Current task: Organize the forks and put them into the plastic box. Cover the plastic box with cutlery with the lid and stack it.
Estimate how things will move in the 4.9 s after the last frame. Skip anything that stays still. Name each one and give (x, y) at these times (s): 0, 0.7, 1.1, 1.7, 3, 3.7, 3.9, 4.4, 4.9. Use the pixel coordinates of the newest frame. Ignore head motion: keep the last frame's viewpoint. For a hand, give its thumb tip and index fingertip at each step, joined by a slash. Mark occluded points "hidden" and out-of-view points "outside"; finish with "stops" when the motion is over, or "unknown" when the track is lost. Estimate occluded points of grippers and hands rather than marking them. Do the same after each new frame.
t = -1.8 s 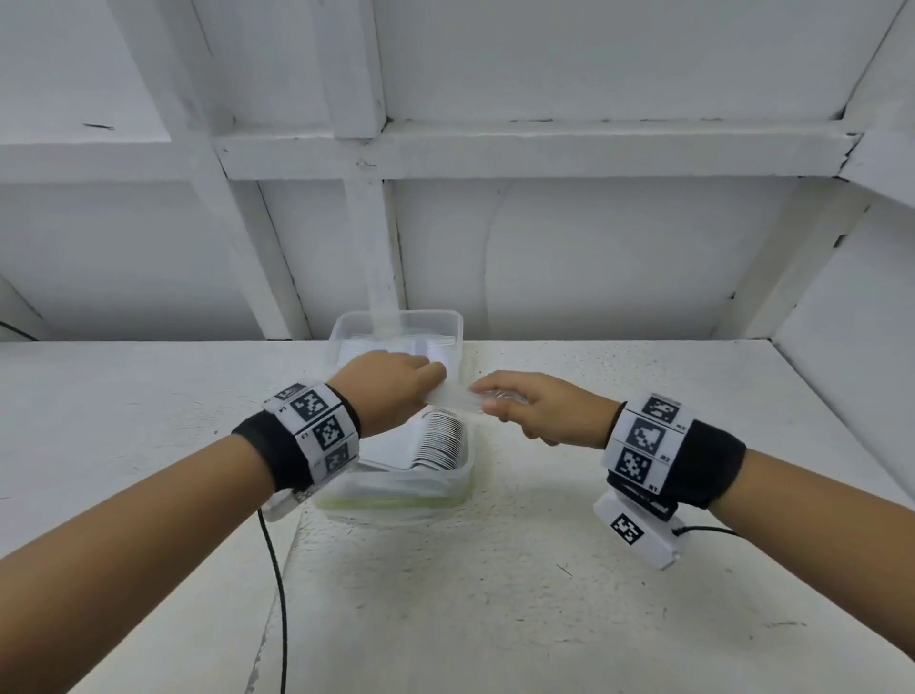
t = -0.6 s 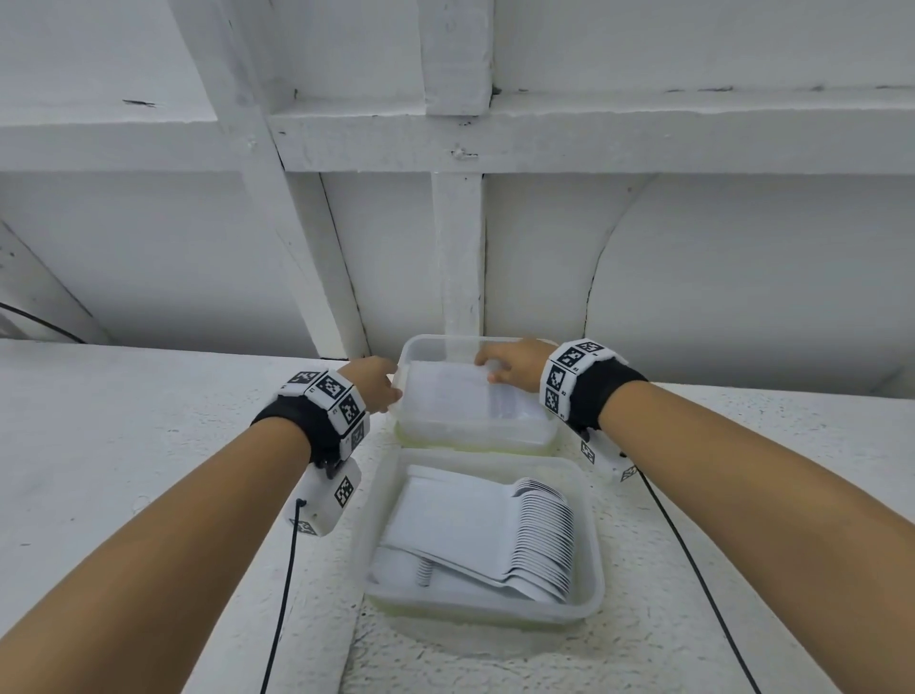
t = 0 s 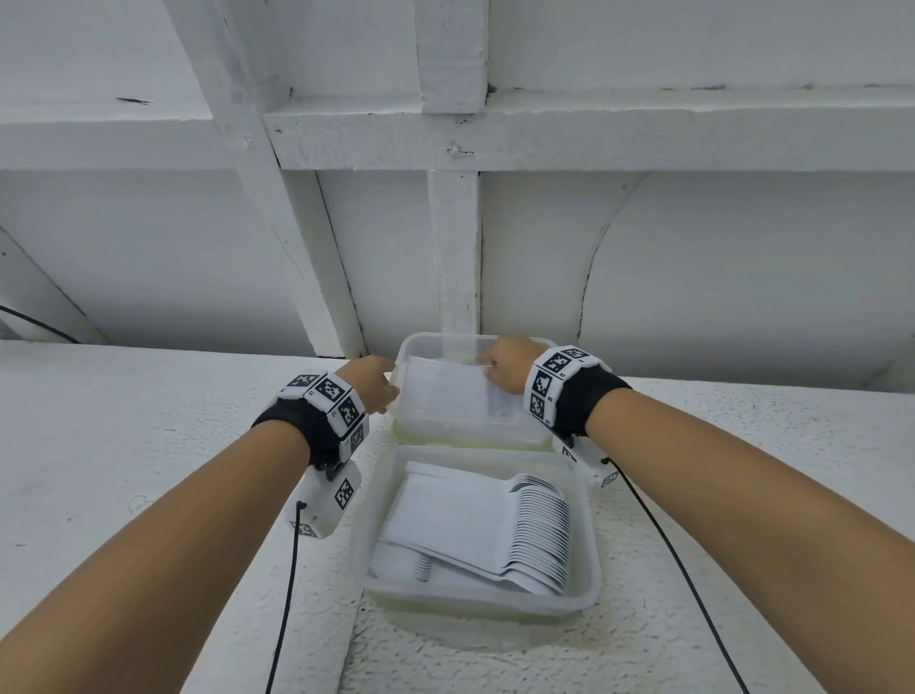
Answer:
clear plastic box of white spoons: (478, 532) (478, 532) (476, 530) (769, 630) outside stops
clear lid with green rim: (472, 624) (472, 624) (472, 624) (472, 624) (543, 577) (827, 617) (822, 622) (831, 632) (836, 632)
left hand: (393, 384)/(395, 364) (370, 382)/(368, 386) (377, 469)/(381, 463) (591, 504)/(573, 474) (499, 523)/(519, 488) (668, 538)/(650, 557) (672, 553)/(656, 575) (690, 573)/(672, 591) (689, 568)/(673, 594)
right hand: (490, 364)/(481, 364) (532, 346)/(538, 365) (567, 507)/(577, 490) (874, 574)/(861, 553) (583, 575)/(578, 538) outside/(914, 533) (909, 559)/(899, 547) outside/(896, 555) outside/(906, 552)

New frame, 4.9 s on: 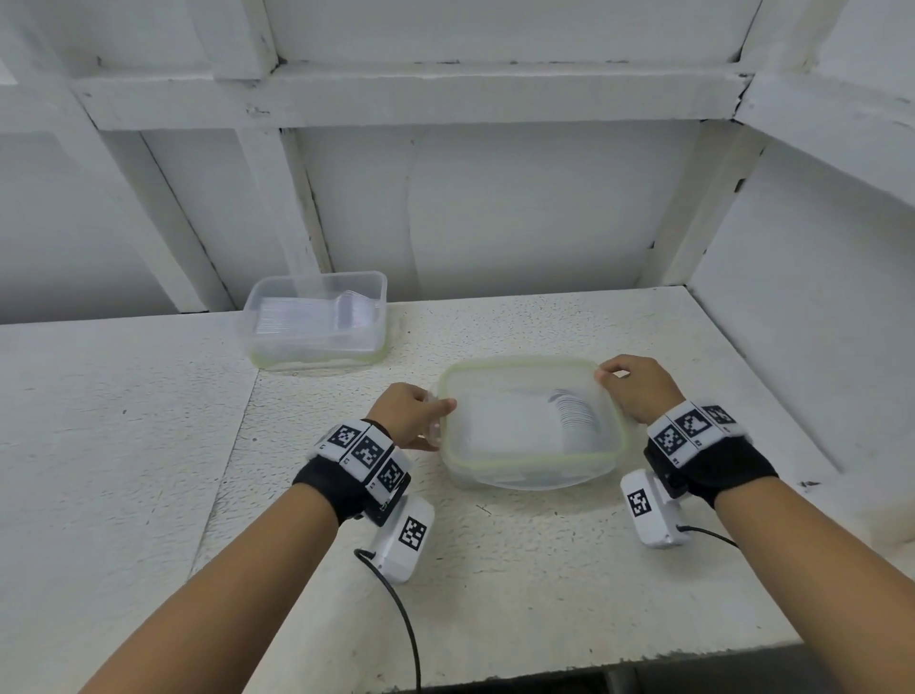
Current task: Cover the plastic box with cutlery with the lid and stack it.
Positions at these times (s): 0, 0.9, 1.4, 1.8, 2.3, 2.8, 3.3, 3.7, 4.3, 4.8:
clear plastic box of white spoons: (532, 436) (532, 436) (532, 436) (532, 436) (532, 436) (532, 436) (538, 445) (492, 437) (485, 428) (487, 430)
clear lid with green rim: (532, 414) (532, 417) (535, 421) (536, 420) (535, 420) (532, 418) (535, 419) (490, 415) stops
left hand: (454, 399)/(443, 417) (455, 403)/(440, 403) (457, 401)/(434, 390) (452, 401)/(441, 410) (449, 406)/(449, 422) (450, 406)/(448, 425) (487, 475)/(439, 384) (417, 395)/(415, 416) (431, 412)/(436, 412) (431, 413)/(431, 414)
right hand: (601, 371)/(598, 373) (598, 374)/(593, 375) (602, 383)/(598, 378) (601, 382)/(602, 379) (598, 382)/(607, 381) (604, 387)/(613, 419) (558, 383)/(561, 359) (533, 409)/(549, 408) (525, 401)/(542, 396) (527, 403)/(530, 383)

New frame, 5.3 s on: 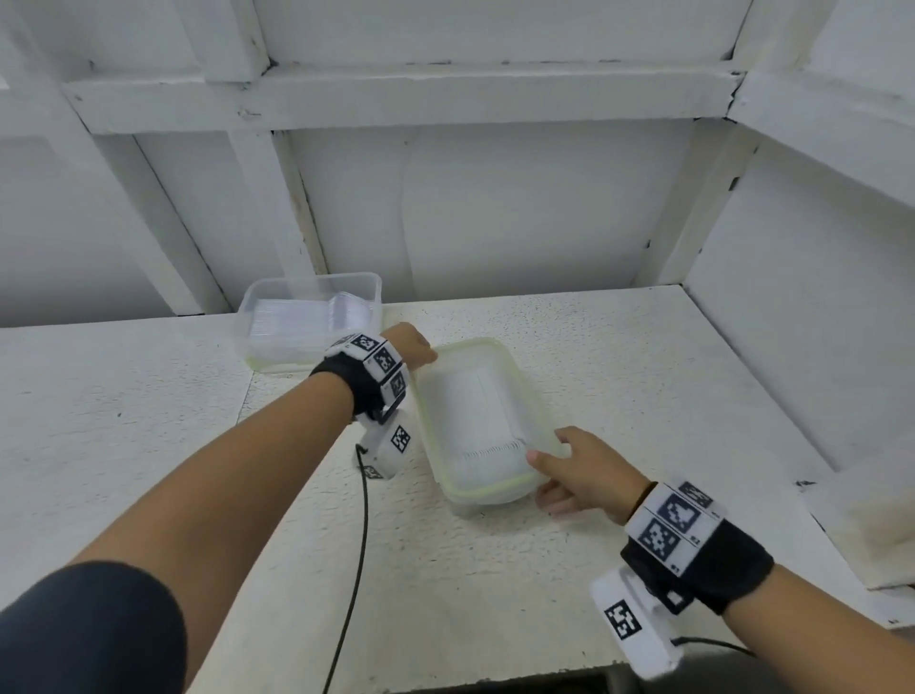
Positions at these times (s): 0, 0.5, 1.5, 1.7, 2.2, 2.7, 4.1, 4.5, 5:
clear plastic box of white spoons: (482, 429) (537, 370) stops
clear plastic box of white forks: (307, 319) (307, 319) (308, 319) (300, 314) (324, 434) (339, 458) (319, 471) stops
clear lid with green rim: (482, 415) (537, 354) stops
clear lid with green rim: (283, 366) (283, 366) (283, 366) (283, 366) (283, 366) (283, 366) (329, 376) (333, 442) (337, 440)
left hand: (435, 352)/(432, 360) (473, 373)/(462, 386) (237, 332)/(239, 327) (232, 311)/(236, 330) (231, 440)/(219, 444) (248, 385)/(244, 388) (225, 384)/(237, 390) (239, 436)/(245, 435) (246, 434)/(244, 421)
right hand: (526, 450)/(538, 439) (601, 334)/(602, 318) (371, 309)/(379, 313) (373, 301)/(372, 308) (411, 406)/(411, 400) (417, 420)/(424, 416) (400, 352)/(408, 360) (417, 424)/(424, 428) (418, 420)/(425, 393)

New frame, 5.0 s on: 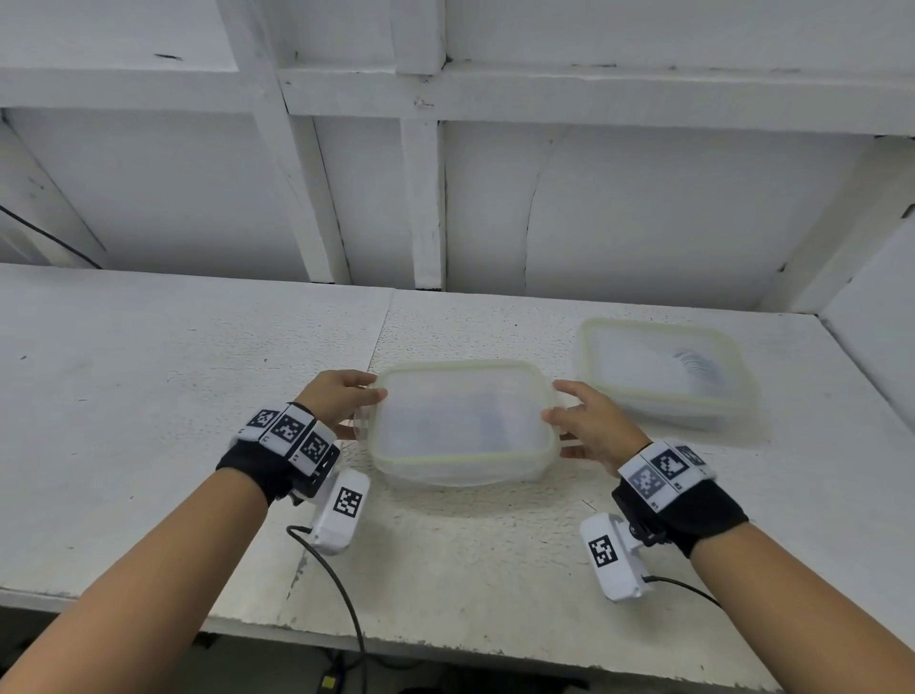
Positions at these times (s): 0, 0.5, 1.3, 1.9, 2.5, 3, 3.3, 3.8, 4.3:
clear plastic box of white forks: (462, 432) (462, 432) (462, 432) (468, 432) (493, 427) stops
clear lid with green rim: (462, 412) (464, 415) (466, 416) (466, 416) (489, 412) stops
left hand: (385, 392)/(379, 381) (385, 401)/(387, 385) (385, 394)/(380, 401) (427, 462)/(386, 383) (431, 365)/(429, 381) (436, 409)/(430, 407) (436, 409)/(432, 411) (442, 411)/(419, 371) (442, 346)/(431, 335)
right hand: (543, 406)/(547, 383) (543, 393)/(546, 384) (543, 394)/(555, 405) (505, 375)/(503, 355) (544, 408)/(552, 414) (541, 399)/(550, 399) (539, 398)/(536, 383) (531, 378)/(518, 355) (542, 448)/(554, 426)

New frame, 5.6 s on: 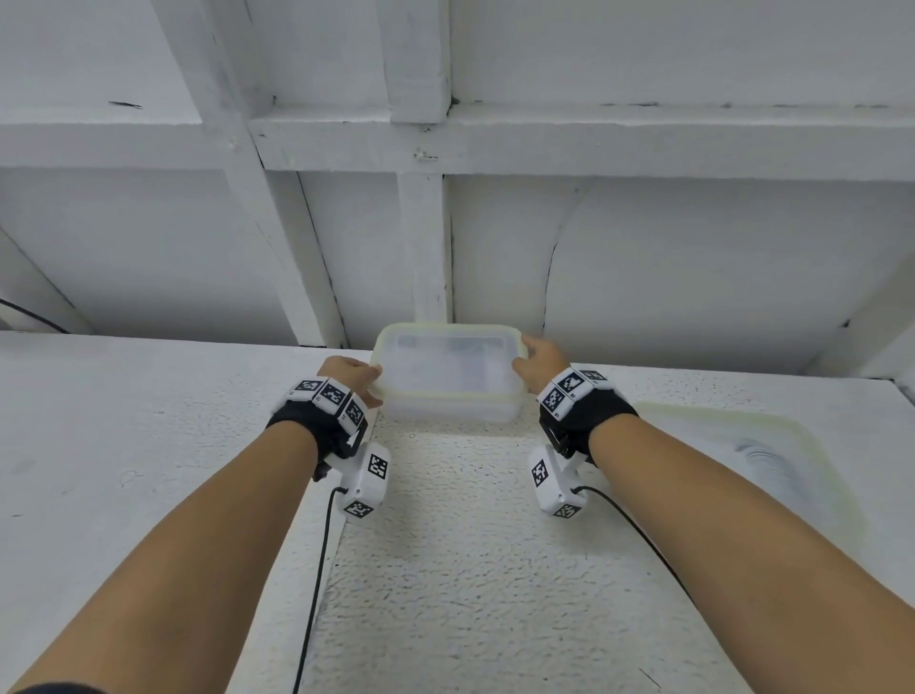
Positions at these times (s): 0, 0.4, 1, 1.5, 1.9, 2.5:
clear plastic box of white spoons: (752, 475) (752, 475) (735, 488) (582, 498) (458, 481) (441, 476)
clear lid with green rim: (752, 461) (752, 461) (735, 471) (581, 480) (458, 465) (441, 461)
left hand: (379, 368)/(379, 378) (409, 355)/(392, 338) (659, 446)/(622, 445) (491, 455)/(481, 459) (380, 446)/(369, 443) (368, 435)/(347, 420)
right hand: (517, 363)/(512, 341) (554, 360)/(560, 338) (799, 462)/(812, 445) (664, 451)/(656, 439) (539, 438)/(540, 423) (530, 441)/(540, 423)

